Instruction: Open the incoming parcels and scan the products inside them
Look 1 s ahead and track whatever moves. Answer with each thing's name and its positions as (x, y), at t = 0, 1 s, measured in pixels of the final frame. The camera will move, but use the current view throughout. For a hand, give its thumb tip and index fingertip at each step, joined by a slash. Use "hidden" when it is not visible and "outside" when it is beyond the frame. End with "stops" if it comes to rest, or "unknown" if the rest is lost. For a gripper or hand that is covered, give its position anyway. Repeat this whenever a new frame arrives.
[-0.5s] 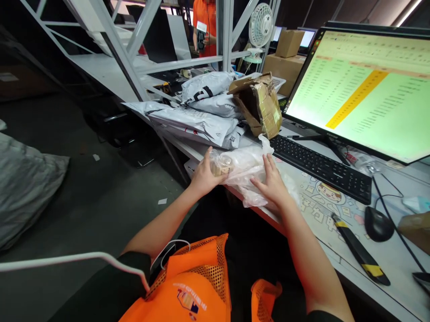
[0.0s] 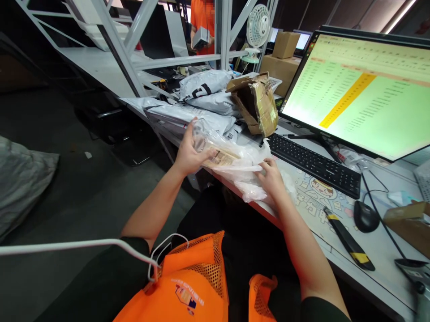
white plastic bag: (252, 170) (265, 174)
tan box in clear plastic wrap: (222, 166) (224, 177)
right hand: (255, 171)/(254, 168) (275, 170)/(274, 156)

